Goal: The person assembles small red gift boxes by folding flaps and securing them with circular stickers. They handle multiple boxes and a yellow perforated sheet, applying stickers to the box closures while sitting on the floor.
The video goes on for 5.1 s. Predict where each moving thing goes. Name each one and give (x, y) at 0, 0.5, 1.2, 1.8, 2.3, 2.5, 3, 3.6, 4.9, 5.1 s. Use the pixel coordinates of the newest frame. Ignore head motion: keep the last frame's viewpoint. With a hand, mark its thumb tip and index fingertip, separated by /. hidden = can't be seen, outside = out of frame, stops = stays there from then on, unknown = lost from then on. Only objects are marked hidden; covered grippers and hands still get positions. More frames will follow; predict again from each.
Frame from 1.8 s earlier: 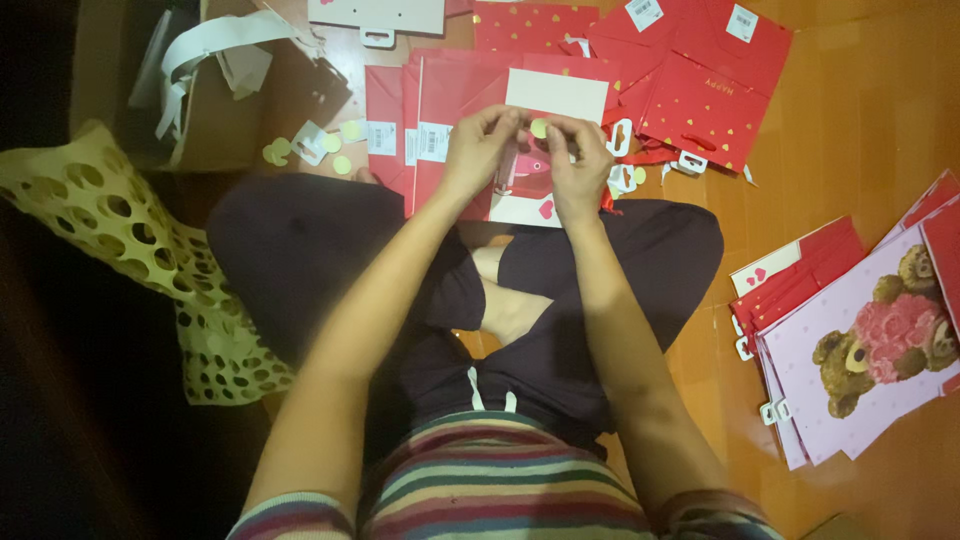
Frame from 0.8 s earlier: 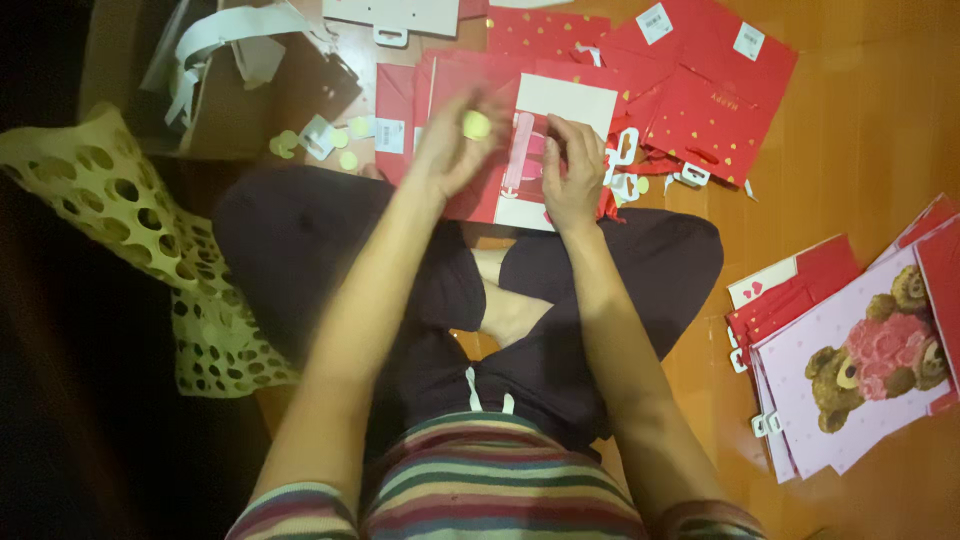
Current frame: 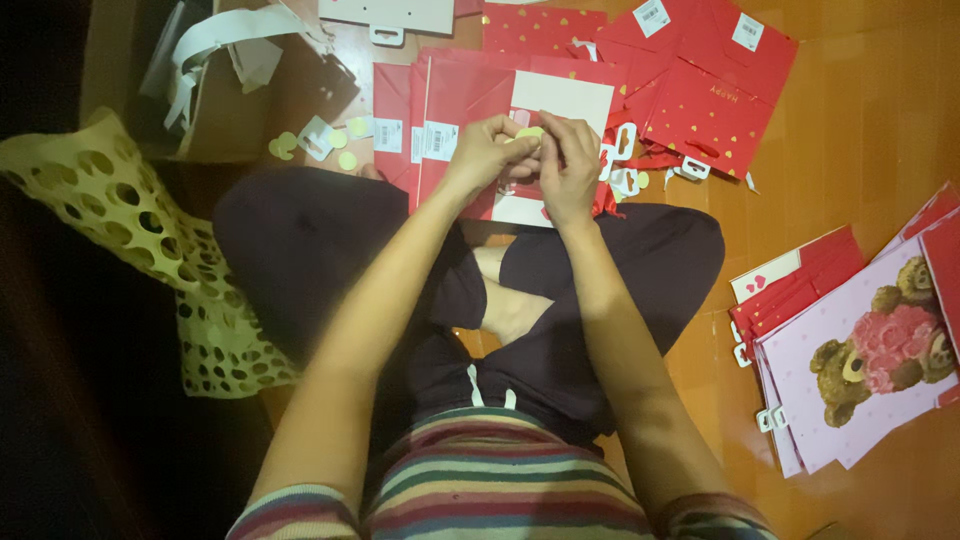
bunch of round yellow stickers: (526, 135) (527, 130) (517, 133) (513, 133) (514, 136) (522, 142) (467, 78) (463, 79) (498, 102) (495, 101)
left hand: (531, 137)/(529, 138) (524, 127)/(532, 126) (532, 135)/(533, 133) (529, 132)/(530, 126) (526, 139)/(532, 131) (522, 124)/(529, 135) (459, 75)/(468, 82) (455, 74)/(464, 82) (492, 104)/(495, 102) (491, 103)/(492, 101)
right hand: (546, 137)/(543, 118) (547, 136)/(547, 115) (543, 137)/(542, 116) (540, 145)/(531, 114) (537, 142)/(535, 130) (537, 144)/(538, 134) (541, 150)/(526, 140) (546, 141)/(516, 155) (507, 152)/(514, 150) (501, 150)/(514, 149)

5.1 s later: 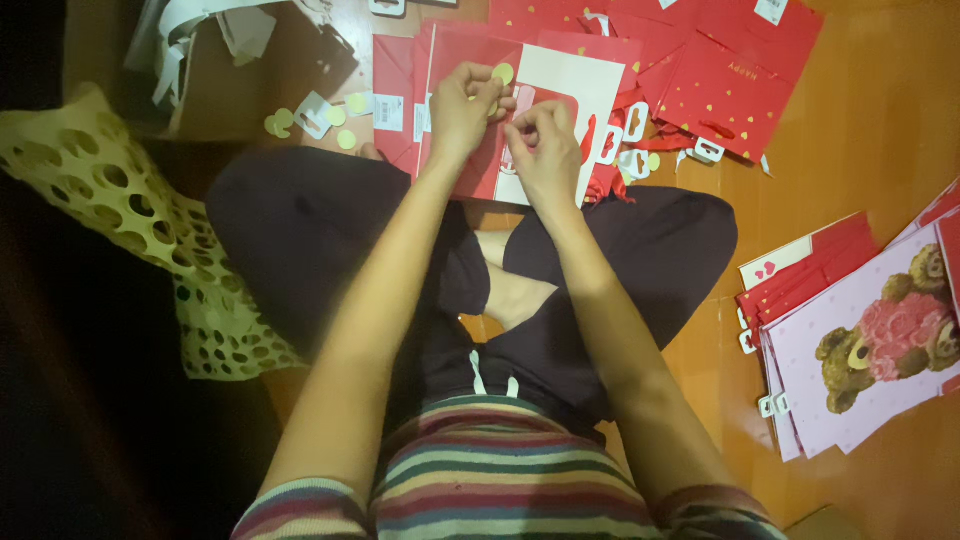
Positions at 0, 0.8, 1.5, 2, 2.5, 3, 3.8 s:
red and white gift bag with pink picture: (518, 117) (518, 117) (518, 117) (510, 121) (504, 124) (674, 53) (706, 63)
bunch of round yellow stickers: (501, 77) (499, 79) (500, 76) (487, 73) (485, 73) (441, 33) outside
left hand: (496, 79)/(498, 77) (495, 80)/(497, 79) (495, 78)/(497, 75) (483, 77)/(483, 74) (482, 77)/(481, 77) (443, 43)/(443, 48) (397, 28)/(410, 27)
right hand: (507, 129)/(520, 128) (516, 128)/(519, 118) (525, 131)/(519, 109) (613, 119)/(618, 115) (579, 145)/(591, 135) (721, 139)/(746, 123) (661, 114)/(701, 89)

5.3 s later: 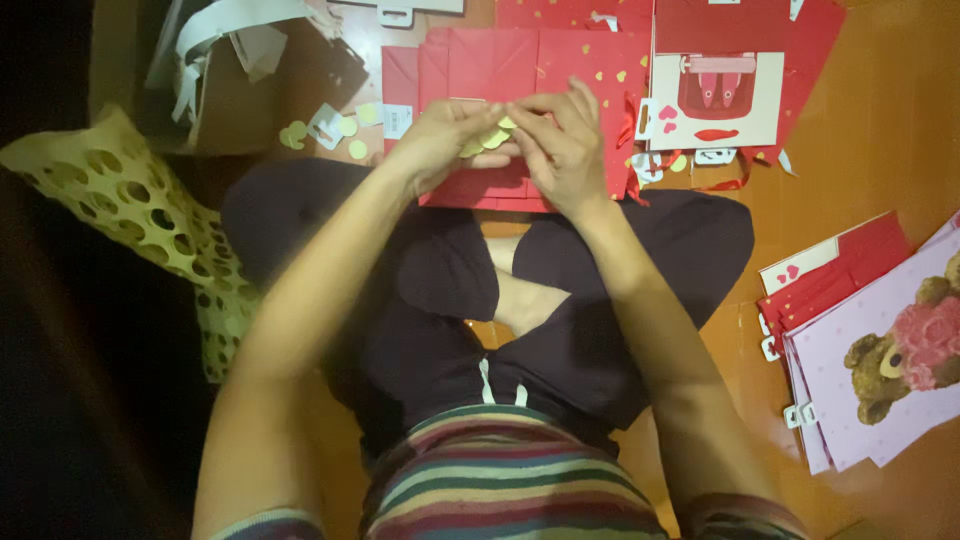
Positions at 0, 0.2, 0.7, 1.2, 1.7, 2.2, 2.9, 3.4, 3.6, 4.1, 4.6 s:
bunch of round yellow stickers: (492, 137) (487, 122) (504, 99) (495, 94) (496, 113) (507, 137) (506, 130) (511, 135) (505, 109) (491, 85) (501, 94)
single round yellow sticker: hidden (475, 184) (475, 184) (465, 197) (528, 123) hidden hidden hidden hidden hidden hidden
left hand: (496, 102)/(515, 118) (495, 84)/(515, 104) (503, 99)/(509, 96) (499, 87)/(507, 77) (501, 108)/(514, 103) (517, 111)/(525, 120) (511, 116)/(514, 118) (514, 111)/(517, 122) (499, 95)/(503, 103) (484, 74)/(488, 82) (493, 82)/(496, 90)
right hand: (520, 130)/(515, 109) (527, 122)/(521, 114) (528, 123)/(532, 110) (472, 210)/(471, 193) (540, 123)/(535, 119) (532, 130)/(533, 123) (526, 132)/(521, 102) (535, 132)/(534, 122) (576, 120)/(572, 101) (565, 142)/(544, 122) (560, 138)/(546, 120)

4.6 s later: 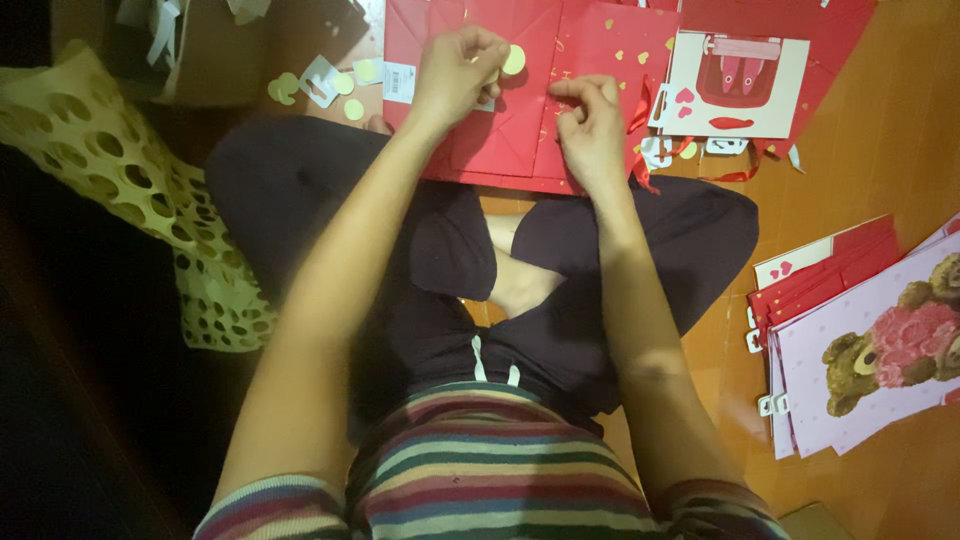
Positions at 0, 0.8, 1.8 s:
right hand: (568, 113)/(555, 92) (554, 90)/(563, 71) (648, 84)/(698, 48)

